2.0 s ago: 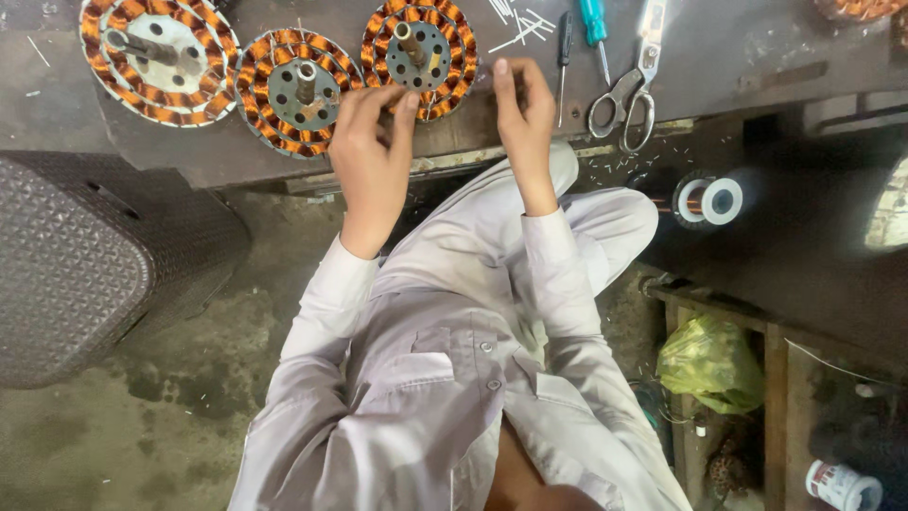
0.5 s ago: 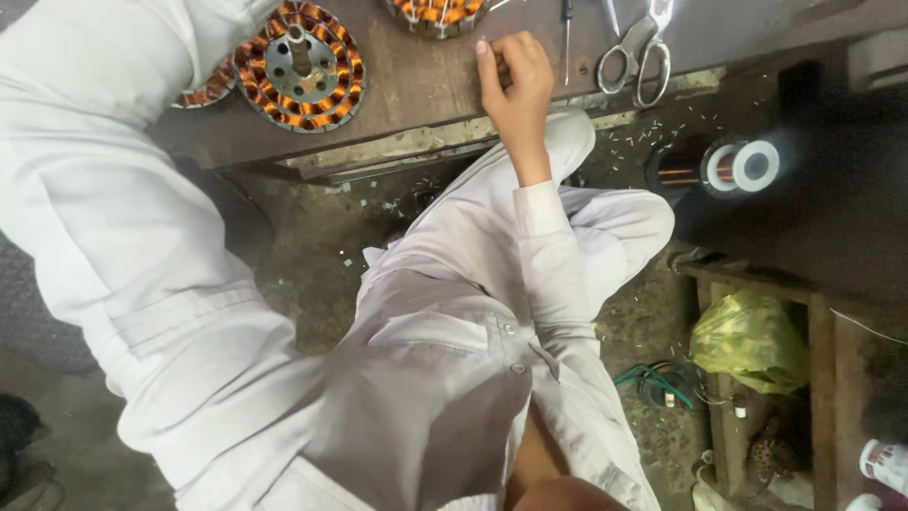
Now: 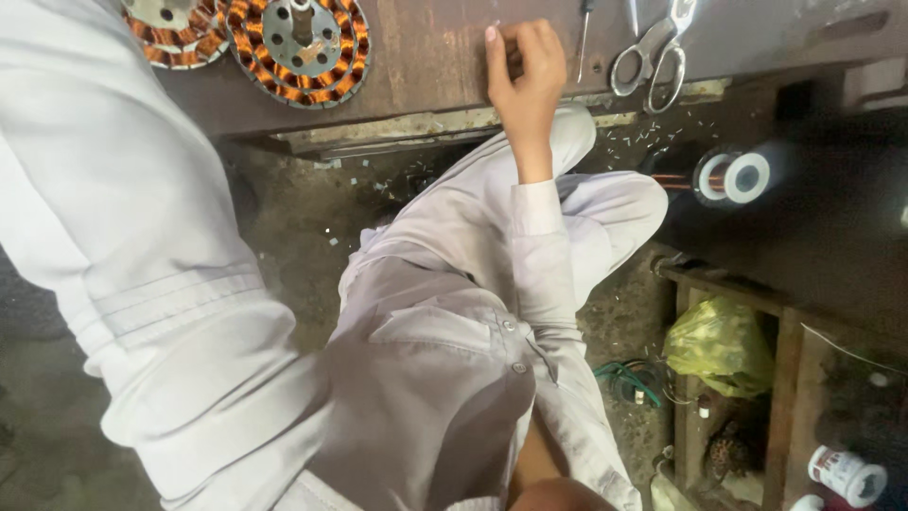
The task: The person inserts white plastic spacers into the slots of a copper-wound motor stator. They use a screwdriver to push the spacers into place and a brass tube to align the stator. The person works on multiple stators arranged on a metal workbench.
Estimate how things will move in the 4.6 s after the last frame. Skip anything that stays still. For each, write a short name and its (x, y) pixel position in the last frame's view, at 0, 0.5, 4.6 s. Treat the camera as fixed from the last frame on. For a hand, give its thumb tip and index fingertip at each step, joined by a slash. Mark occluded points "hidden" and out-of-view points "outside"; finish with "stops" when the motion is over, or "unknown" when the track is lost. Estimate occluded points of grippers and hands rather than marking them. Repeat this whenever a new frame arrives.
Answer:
right hand: (490, 25)/(500, 42) (490, 18)/(507, 32) outside

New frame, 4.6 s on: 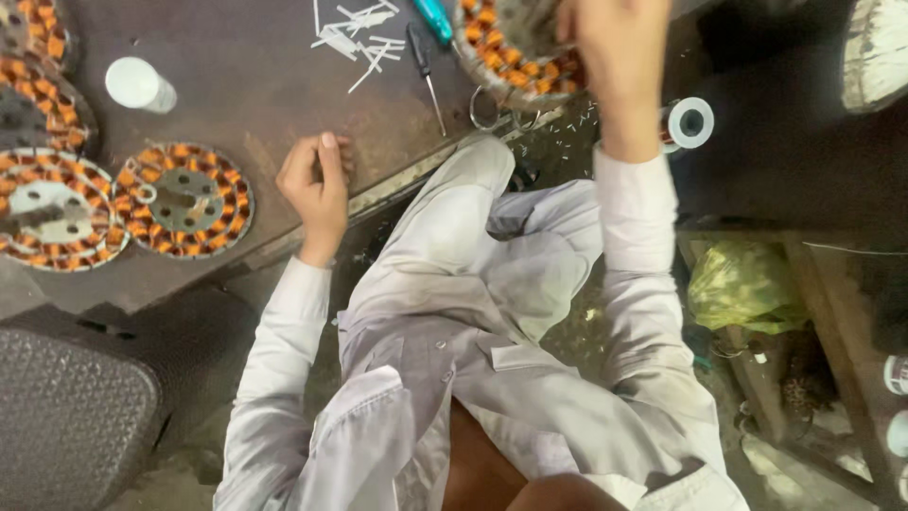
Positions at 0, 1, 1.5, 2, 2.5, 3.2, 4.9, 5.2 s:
copper-wound stator with shaft: (528, 35) (318, 143) (314, 141) (301, 191) stops
left hand: (326, 137)/(339, 147) (337, 152)/(313, 120) (365, 176)/(357, 151) (351, 170)/(348, 161) (364, 228)/(361, 218) (348, 232)/(346, 222) unknown
right hand: outside/(522, 9) (354, 160)/(354, 142) (360, 187)/(362, 184) (360, 265)/(359, 258) (374, 201)/(366, 174) (373, 224)/(364, 199) outside (490, 491)/(499, 510)

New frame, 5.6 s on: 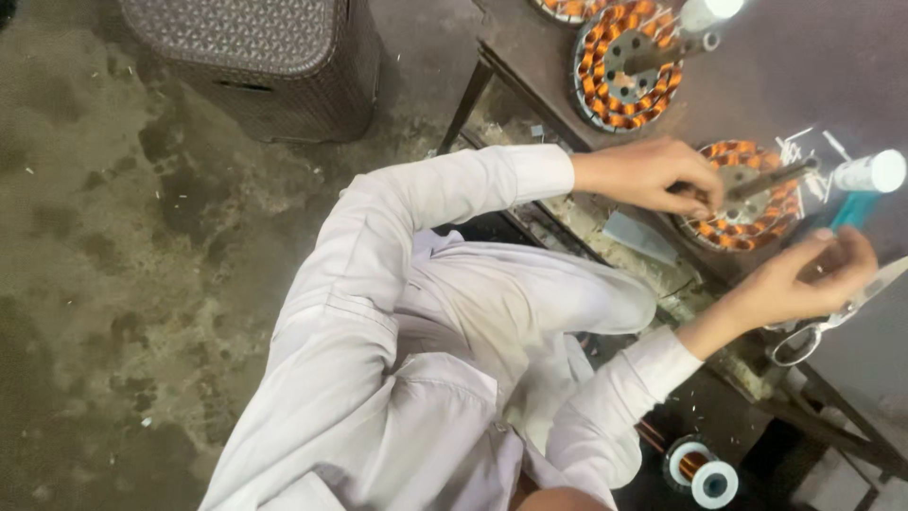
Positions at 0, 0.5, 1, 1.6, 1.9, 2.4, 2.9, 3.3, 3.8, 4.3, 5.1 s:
thin white plastic spacer: hidden hidden hidden hidden (845, 199) (867, 395) (772, 378) (731, 328) (719, 306) stops
left hand: (707, 223)/(714, 214) (694, 212)/(705, 208) (694, 214)/(704, 210) (702, 205)/(711, 200) (701, 201)/(707, 199) (653, 209)/(658, 201) (661, 259)/(673, 250) (681, 265)/(695, 250) (674, 273)/(695, 256) stops
right hand: (824, 213)/(840, 218) (790, 183)/(809, 176) (798, 201)/(802, 197) (818, 201)/(824, 191) (848, 197)/(857, 184) (864, 401)/(893, 407) (771, 387)/(790, 384) (731, 336)/(739, 333) (721, 307)/(728, 312) (721, 297)/(725, 306) (725, 300)/(732, 311)

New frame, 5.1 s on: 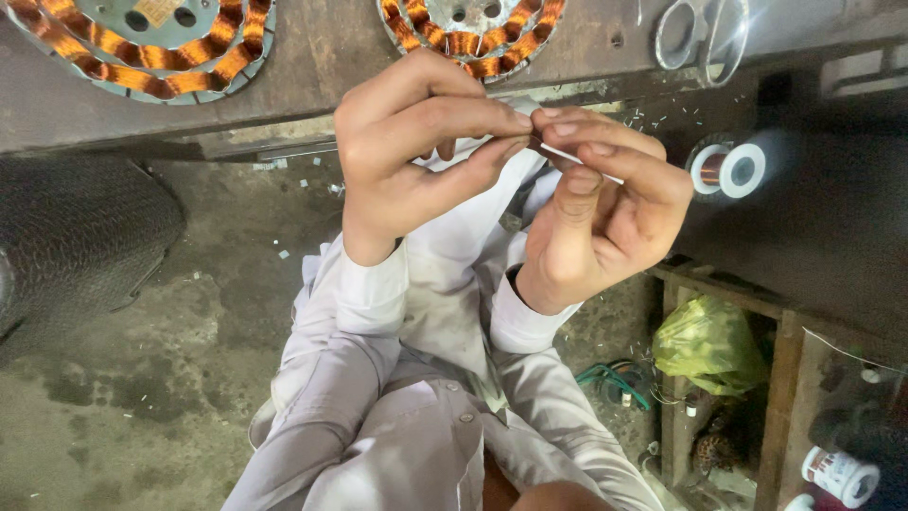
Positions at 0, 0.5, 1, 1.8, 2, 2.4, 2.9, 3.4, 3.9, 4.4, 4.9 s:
thin white plastic spacer: (582, 163) (574, 136) (575, 71) (599, 73) (576, 62) (567, 60) (547, 40) (533, 34) hidden hidden hidden
left hand: (518, 143)/(515, 112) (523, 133)/(521, 100) (539, 77)/(566, 25) (524, 66)/(534, 36) (523, 61)/(535, 26) (522, 56)/(541, 18) (519, 47)/(541, 13) (514, 41)/(529, 2) (525, 70)/(534, 40) (496, 26)/outside (491, 29)/(496, 3)
right hand: (584, 164)/(606, 155) (573, 135)/(595, 128) (542, 62)/(588, 63) (578, 66)/(627, 62) (568, 59)/(608, 70) (550, 71)/(642, 36) (559, 53)/(578, 45) (592, 58)/(610, 72) (586, 73)/(605, 88) (538, 83)/(580, 71) (512, 40)/(518, 18)

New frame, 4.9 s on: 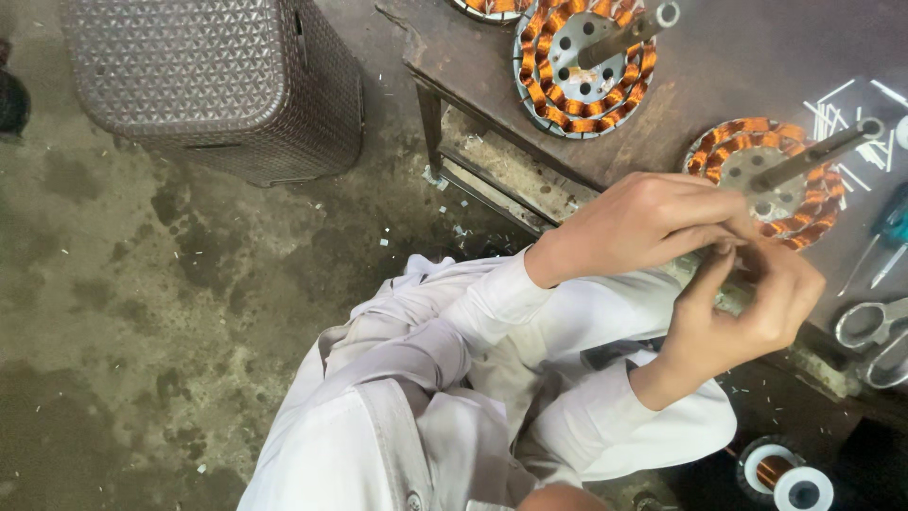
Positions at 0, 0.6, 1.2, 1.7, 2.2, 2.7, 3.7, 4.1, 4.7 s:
copper-wound stator with shaft: (762, 185) (766, 198) (744, 220) (736, 222) (739, 220) (743, 216) stops
left hand: (729, 239)/(747, 228) (728, 259)/(745, 244) (706, 216)/(716, 190) (701, 199)/(702, 177) (700, 199)/(712, 176) (703, 197)/(714, 175) (705, 193)/(727, 168) stops
right hand: (725, 254)/(744, 245) (719, 265)/(735, 269) (710, 279)/(728, 281) (702, 279)/(723, 283) (706, 278)/(724, 276) stops

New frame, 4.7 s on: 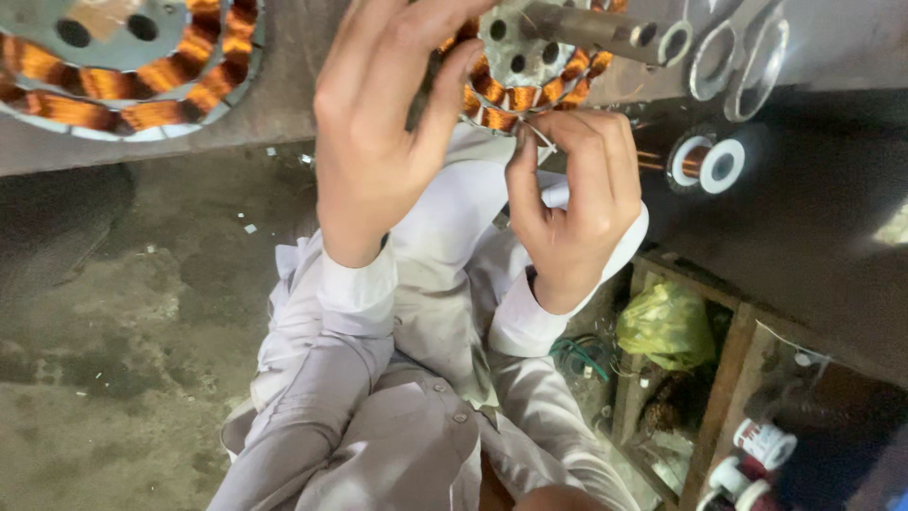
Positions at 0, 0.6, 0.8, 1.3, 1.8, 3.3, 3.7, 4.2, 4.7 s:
copper-wound stator with shaft: (522, 48) outside outside (524, 13) (526, 35) (499, 33) stops
thin white plastic spacer: (539, 136) (544, 94) (541, 102) hidden hidden hidden hidden hidden hidden
left hand: (467, 49)/(467, 9) (481, 12)/outside (475, 14)/outside (481, 85)/outside (474, 141)/(534, 49) (462, 157)/(486, 71) stops
right hand: (528, 134)/(543, 127) (537, 102)/(544, 95) (532, 107)/(538, 98) (526, 120)/(534, 105) (518, 139)/(529, 127) (495, 172)/(508, 137) stops

